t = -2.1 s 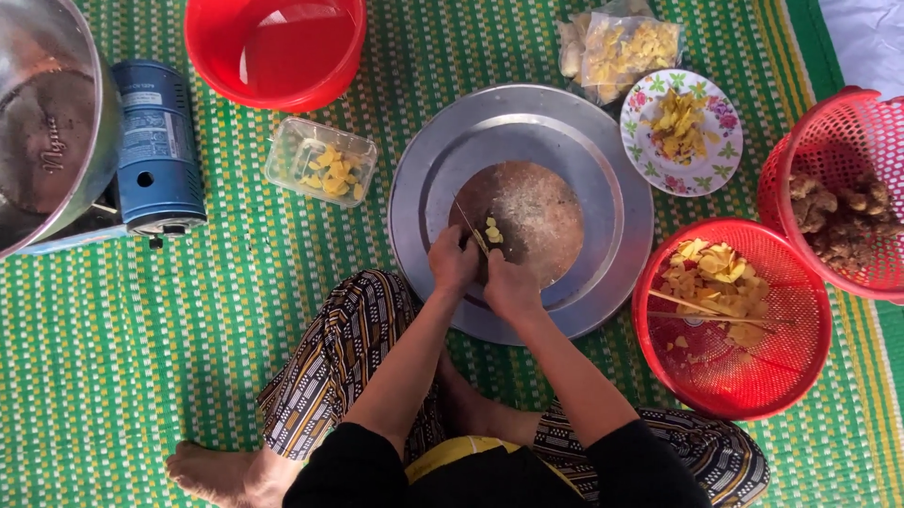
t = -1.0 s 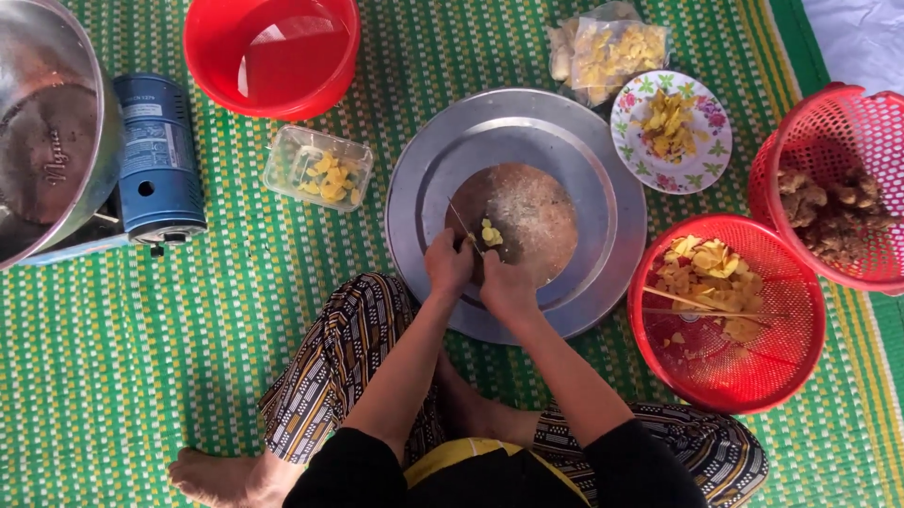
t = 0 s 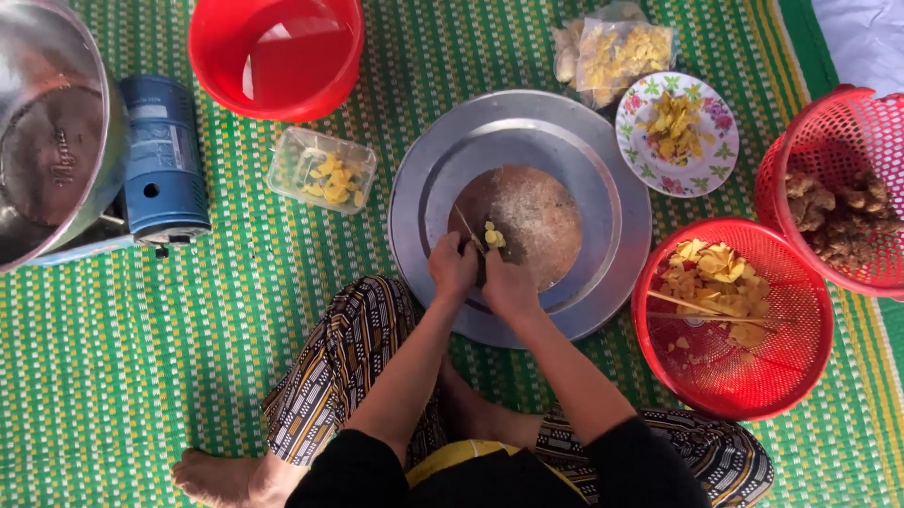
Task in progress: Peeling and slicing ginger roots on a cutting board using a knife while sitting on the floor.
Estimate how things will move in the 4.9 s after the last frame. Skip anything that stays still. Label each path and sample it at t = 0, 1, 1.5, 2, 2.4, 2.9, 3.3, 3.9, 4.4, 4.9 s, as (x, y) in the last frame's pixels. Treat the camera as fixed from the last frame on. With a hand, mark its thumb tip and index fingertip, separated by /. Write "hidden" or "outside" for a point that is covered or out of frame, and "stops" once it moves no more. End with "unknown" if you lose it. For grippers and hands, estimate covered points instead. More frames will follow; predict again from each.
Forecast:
kitchen knife with wooden handle: (479, 244) (472, 236) (475, 242) (483, 237) (481, 250) (482, 253) (480, 247) (480, 245) (480, 245) (484, 262)
right hand: (497, 278)/(495, 262) (490, 267)/(489, 244) (496, 274)/(492, 249) (495, 265)/(499, 246) (498, 280)/(496, 267) (499, 287)/(495, 283) (494, 283)/(495, 273) (495, 278)/(495, 262) (499, 284)/(500, 254) (501, 296)/(498, 288)

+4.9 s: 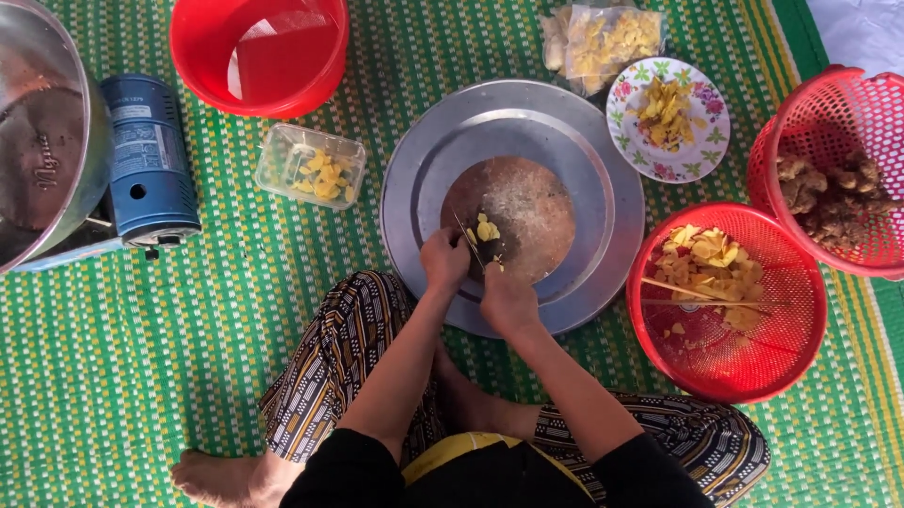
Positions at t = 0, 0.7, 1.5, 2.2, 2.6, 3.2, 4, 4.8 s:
kitchen knife with wooden handle: (477, 255) (468, 234) (472, 225) (476, 250) (472, 244) (475, 247) (486, 230) (480, 256)
right hand: (495, 289)/(492, 281) (485, 268)/(483, 245) (488, 262)/(487, 254) (494, 285)/(492, 271) (492, 280)/(490, 255) (490, 285)/(490, 275) (495, 254)/(499, 241) (499, 282)/(497, 269)

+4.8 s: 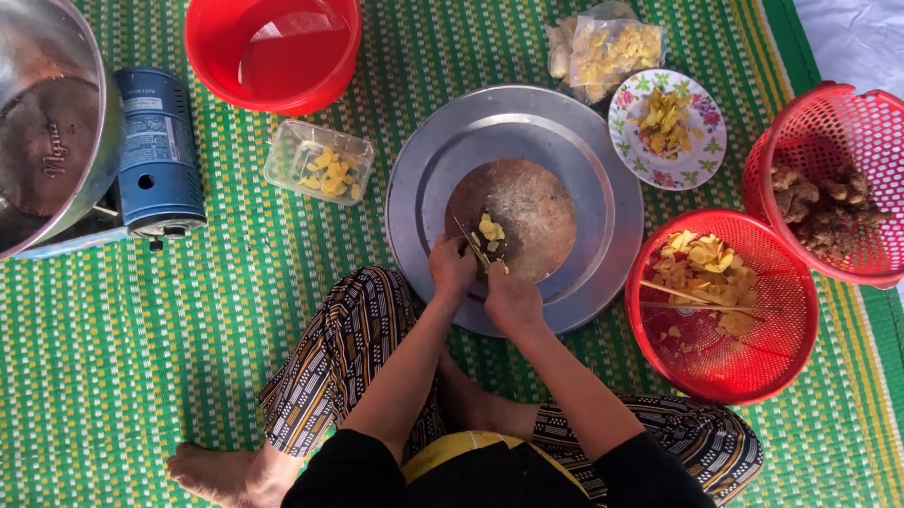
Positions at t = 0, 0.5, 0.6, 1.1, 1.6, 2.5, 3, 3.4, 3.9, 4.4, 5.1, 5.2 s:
kitchen knife with wooden handle: (482, 258) (480, 256) (479, 253) (475, 237) (477, 247) (477, 250) (480, 252) (480, 242) (480, 246) (478, 253) (481, 264) (481, 263)
right hand: (500, 284)/(499, 272) (497, 286)/(495, 281) (495, 280)/(494, 276) (493, 267)/(490, 257) (494, 280)/(495, 270) (495, 282)/(492, 275) (494, 287)/(497, 272) (494, 281)/(495, 263) (495, 283)/(495, 260) (496, 285)/(495, 275) (497, 295)/(495, 290) (496, 296)/(495, 290)

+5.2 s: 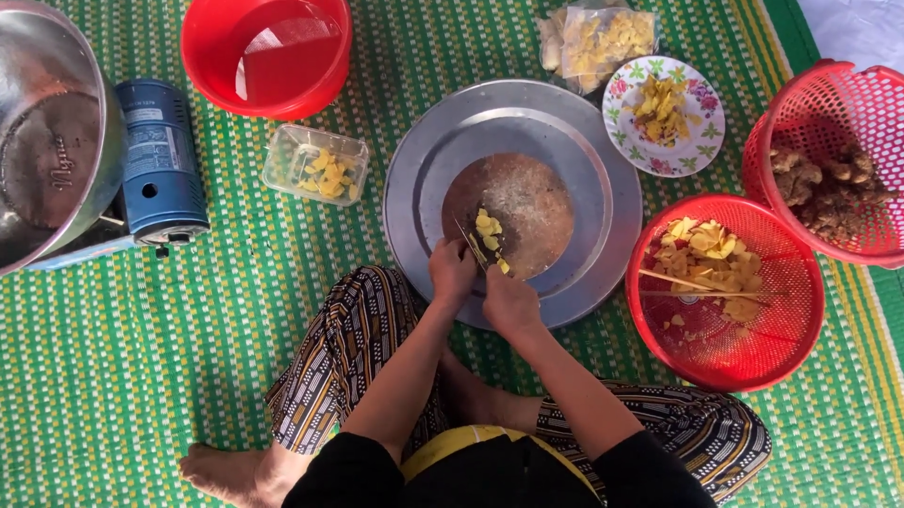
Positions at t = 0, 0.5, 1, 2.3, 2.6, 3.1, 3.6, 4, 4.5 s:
kitchen knife with wooden handle: (480, 260) (477, 253) (470, 240) (476, 246) (478, 257) (473, 246) (478, 254) (471, 243) (475, 234)
right hand: (496, 291)/(495, 286) (490, 285)/(492, 278) (488, 269)/(487, 267) (495, 277)/(494, 262) (497, 287)/(496, 281) (490, 279)/(490, 270) (496, 289)/(497, 277) (488, 272)/(489, 268) (490, 261)/(488, 259)

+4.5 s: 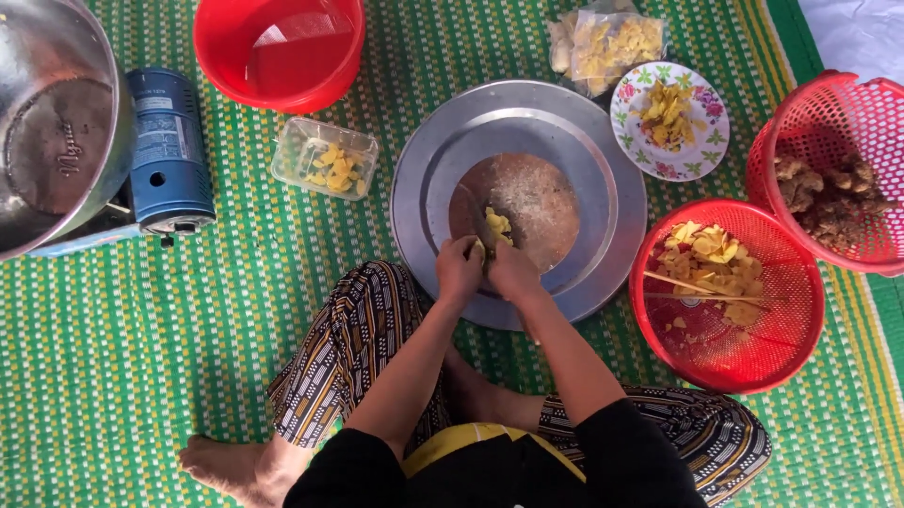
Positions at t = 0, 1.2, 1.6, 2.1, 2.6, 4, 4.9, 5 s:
kitchen knife with wooden handle: (483, 233) (480, 242) (484, 252) (480, 235) (522, 260) (582, 317) stops
peeled ginger chunk: (477, 247) (474, 248) (473, 248) (478, 253) (470, 235) (463, 224) stops
left hand: (473, 245)/(473, 238) (476, 247)/(474, 244) (475, 244)/(474, 240) (474, 244)/(475, 241) (464, 225)/(464, 217) (508, 256)/(502, 253) (495, 228)/(506, 208) (494, 223)/(504, 208)
right hand: (498, 261)/(495, 259) (497, 276)/(497, 269) (502, 288)/(504, 274) (494, 267)/(497, 263) (522, 266)/(533, 233) (585, 339)/(590, 319) stops

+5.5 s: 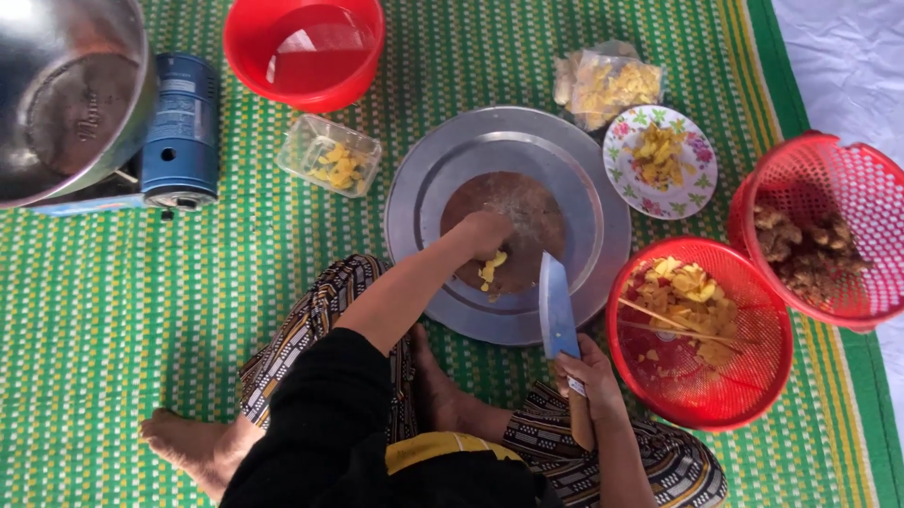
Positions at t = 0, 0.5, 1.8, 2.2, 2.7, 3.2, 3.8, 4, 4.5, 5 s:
bunch of ginger slices: (504, 237) (427, 176) (330, 156) stops
small bunch of ginger slices: (493, 264) (493, 264) (493, 264) (493, 264) (493, 253) (494, 253) (493, 249) (492, 248) (369, 137) (335, 150)
left hand: (493, 248)/(495, 241) (426, 178)/(424, 176) (480, 283)/(498, 235) (492, 269)/(487, 243) (488, 266)/(490, 249) (490, 266)/(488, 250) (488, 262)/(486, 250) (489, 255)/(486, 250) (383, 147)/(380, 145) (447, 190)/(440, 205)

